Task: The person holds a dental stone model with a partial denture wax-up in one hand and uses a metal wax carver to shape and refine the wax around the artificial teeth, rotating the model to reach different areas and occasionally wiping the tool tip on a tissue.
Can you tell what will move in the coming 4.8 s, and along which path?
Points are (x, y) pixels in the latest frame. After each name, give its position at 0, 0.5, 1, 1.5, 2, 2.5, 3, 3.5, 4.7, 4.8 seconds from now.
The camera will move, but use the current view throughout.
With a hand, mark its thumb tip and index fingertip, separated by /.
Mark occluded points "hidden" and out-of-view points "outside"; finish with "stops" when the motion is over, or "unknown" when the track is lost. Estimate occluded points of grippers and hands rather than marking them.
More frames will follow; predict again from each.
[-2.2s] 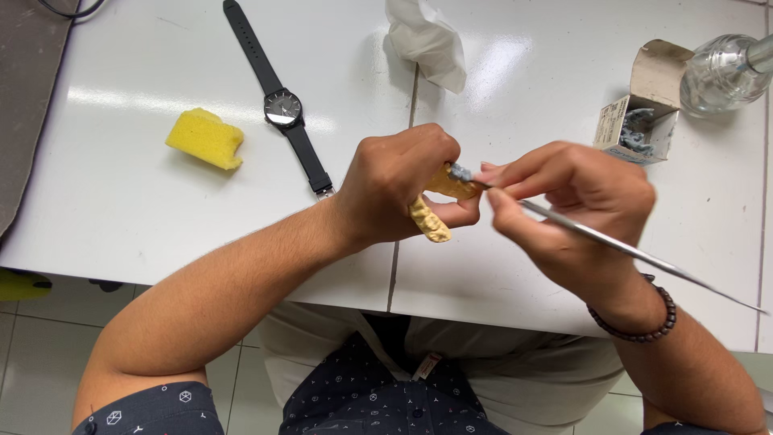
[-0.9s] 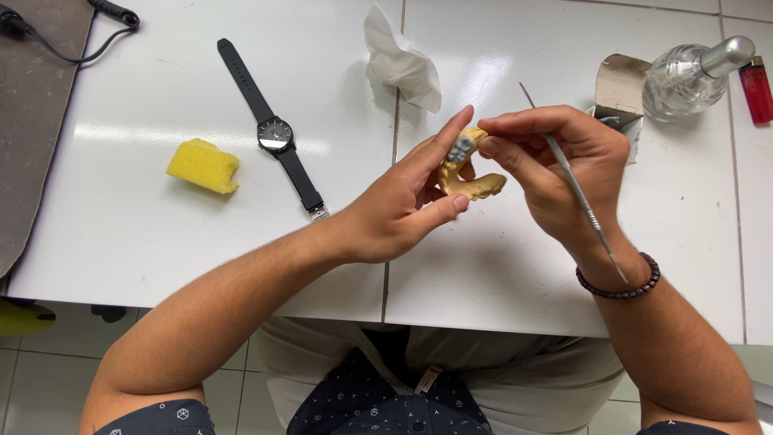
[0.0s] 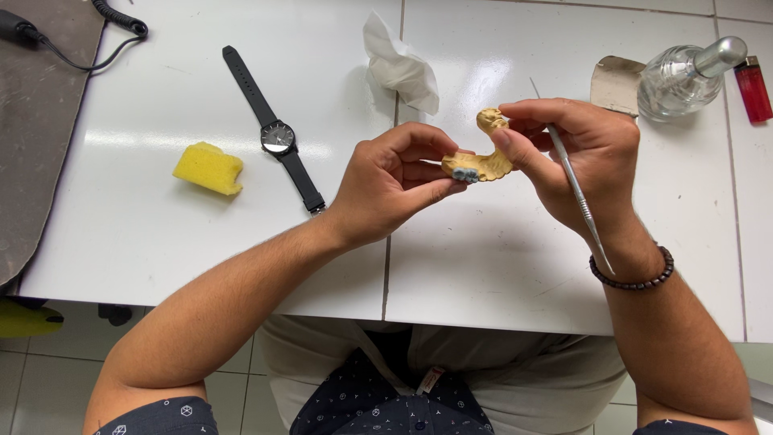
yellow dental model with blue wax teeth: (486, 157) (482, 160) (455, 157) (436, 150) (439, 157) stops
metal wax carver: (571, 176) (567, 179) (632, 190) (567, 187) (569, 205) (566, 203) (574, 208) stops
left hand: (452, 182)/(455, 150) (459, 188)/(455, 143) (446, 190)/(442, 121) (450, 179)/(427, 120) (452, 186)/(436, 136) (452, 181)/(438, 139) (453, 190)/(430, 132) stops
right hand: (498, 132)/(507, 113) (492, 133)/(500, 116) (523, 139)/(525, 123) (475, 175)/(475, 167) (468, 181)/(488, 187) (466, 186)/(483, 191) stops

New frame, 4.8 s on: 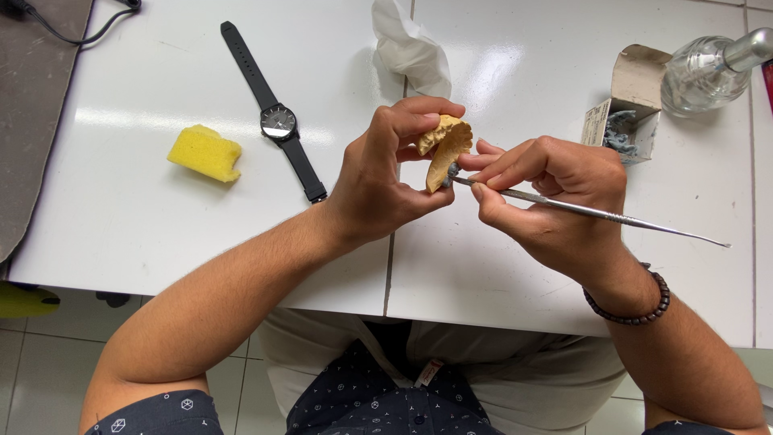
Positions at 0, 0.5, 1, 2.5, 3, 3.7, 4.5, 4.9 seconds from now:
yellow dental model with blue wax teeth: (447, 151) (449, 162) (454, 166) (451, 155) stops
left hand: (461, 182)/(436, 121) (466, 174)/(466, 140) (457, 168)/(473, 146) (464, 190)/(444, 124) (462, 185)/(435, 120) (462, 187)/(436, 121) (463, 191)/(443, 130) (462, 185)/(446, 136)

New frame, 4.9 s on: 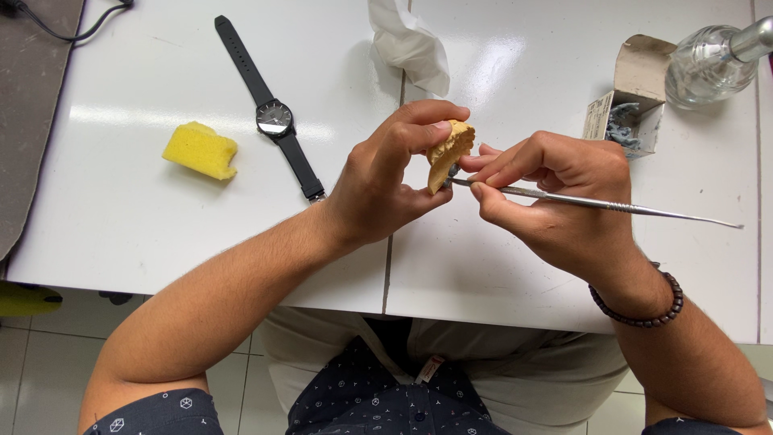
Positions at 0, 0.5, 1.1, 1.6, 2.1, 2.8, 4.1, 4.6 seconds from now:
yellow dental model with blue wax teeth: (449, 153) (468, 158) (451, 146) (450, 148) (451, 147) (449, 152) (465, 154) (465, 160)
metal wax carver: (595, 203) (680, 144) (596, 207) (585, 202) (587, 197) (587, 198) (698, 135) (641, 175)
left hand: (462, 180)/(445, 131) (452, 203)/(453, 123) (454, 180)/(444, 107) (456, 179)/(445, 115) (454, 179)/(445, 115) (458, 178)/(455, 118) (454, 197)/(451, 118) (456, 201)/(458, 129)
right hand: (477, 178)/(493, 185) (590, 101)/(598, 105) (474, 178)/(498, 187) (470, 178)/(487, 186) (473, 178)/(487, 184) (471, 179)/(486, 184) (642, 108)/(575, 104) (519, 154)/(522, 148)

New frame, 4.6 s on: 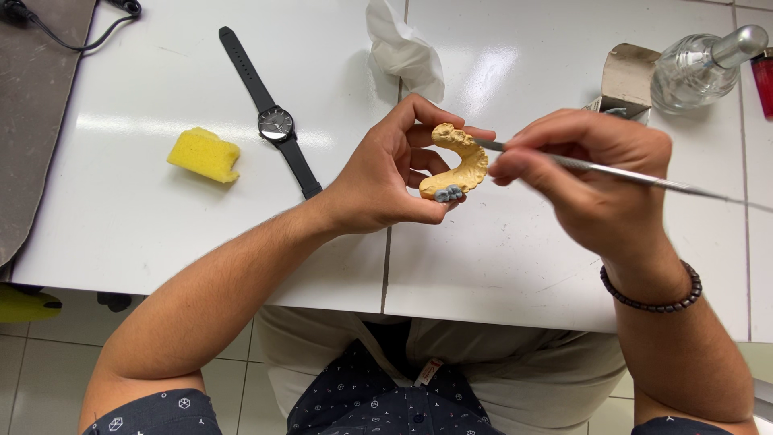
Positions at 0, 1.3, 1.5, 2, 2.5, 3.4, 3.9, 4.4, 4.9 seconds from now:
yellow dental model with blue wax teeth: (460, 163) (439, 147) (439, 147) (441, 151) (441, 157) (462, 160) (456, 154) (463, 160) (445, 152)
metal wax carver: (628, 175) (570, 198) (571, 199) (578, 197) (568, 198) (670, 147) (561, 237) (641, 192) (579, 198)
left hand: (452, 203)/(454, 133) (455, 179)/(440, 118) (455, 178)/(442, 120) (454, 177)/(443, 124) (458, 173)/(455, 137) (450, 205)/(462, 126) (442, 196)/(466, 117) (443, 202)/(471, 119) (447, 182)/(451, 115)
right hand: (512, 157)/(515, 151) (462, 175)/(477, 181) (463, 174)/(479, 182) (466, 174)/(483, 181) (460, 180)/(472, 183) (688, 102)/(575, 140) (480, 212)/(460, 186) (595, 152)/(519, 154) (464, 185)/(473, 180)

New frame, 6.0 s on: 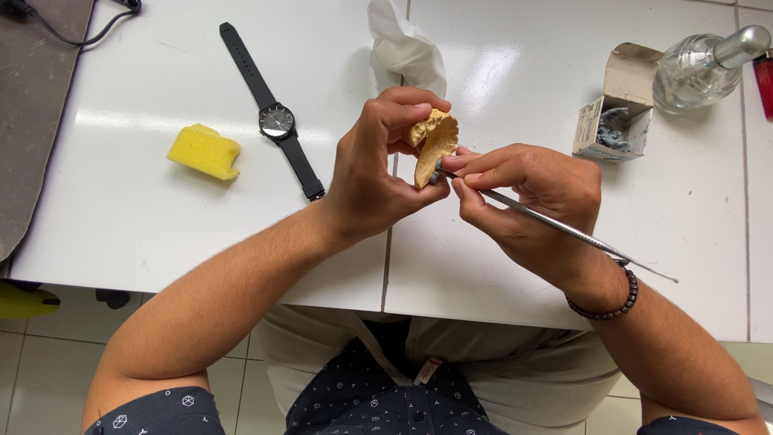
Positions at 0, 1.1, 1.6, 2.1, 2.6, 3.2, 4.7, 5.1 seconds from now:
yellow dental model with blue wax teeth: (435, 146) (447, 143) (439, 154) (438, 157) (438, 155) (437, 155) (439, 157) (456, 146)
metal wax carver: (557, 225) (616, 181) (568, 222) (561, 222) (563, 223) (564, 227) (564, 227) (672, 187)
left hand: (454, 173)/(424, 111) (449, 182)/(438, 107) (460, 178)/(436, 127) (463, 179)/(440, 128) (462, 181)/(437, 128) (462, 181)/(434, 129) (462, 179)/(436, 134) (456, 187)/(447, 107)
right hand: (455, 179)/(473, 182) (554, 145)/(525, 154) (458, 184)/(477, 189) (455, 187)/(474, 191) (456, 188)/(472, 192) (456, 186)/(470, 192) (455, 187)/(467, 192) (586, 121)/(591, 116)

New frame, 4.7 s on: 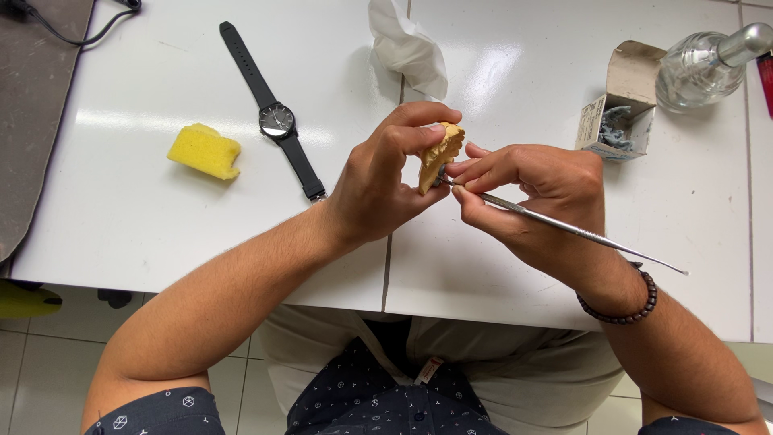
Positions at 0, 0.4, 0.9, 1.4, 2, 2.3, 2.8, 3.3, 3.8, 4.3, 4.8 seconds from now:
yellow dental model with blue wax teeth: (440, 156) (457, 145) (468, 161) (470, 162) (474, 144) (468, 143) (460, 143) (450, 142) (444, 140) (466, 136) (438, 145)
metal wax carver: (565, 226) (675, 186) (678, 170) (537, 182) (550, 178) (538, 177) (533, 184) (533, 184) (584, 176) (565, 178) (532, 203)
left hand: (462, 178)/(437, 133) (457, 186)/(448, 106) (453, 201)/(476, 112) (466, 195)/(484, 139) (462, 147)/(483, 111) (458, 147)/(479, 111) (454, 141)/(478, 107) (442, 126)/(461, 109) (440, 112)/(457, 117) (451, 132)/(468, 107) (431, 117)/(471, 112)
right hand: (456, 186)/(468, 192) (588, 119)/(593, 114) (706, 129)/(585, 116) (470, 145)/(487, 126) (484, 132)/(510, 105) (479, 139)/(510, 125) (478, 145)/(505, 134) (469, 146)/(498, 134) (536, 105)/(500, 107) (493, 127)/(502, 111) (463, 157)/(474, 141)

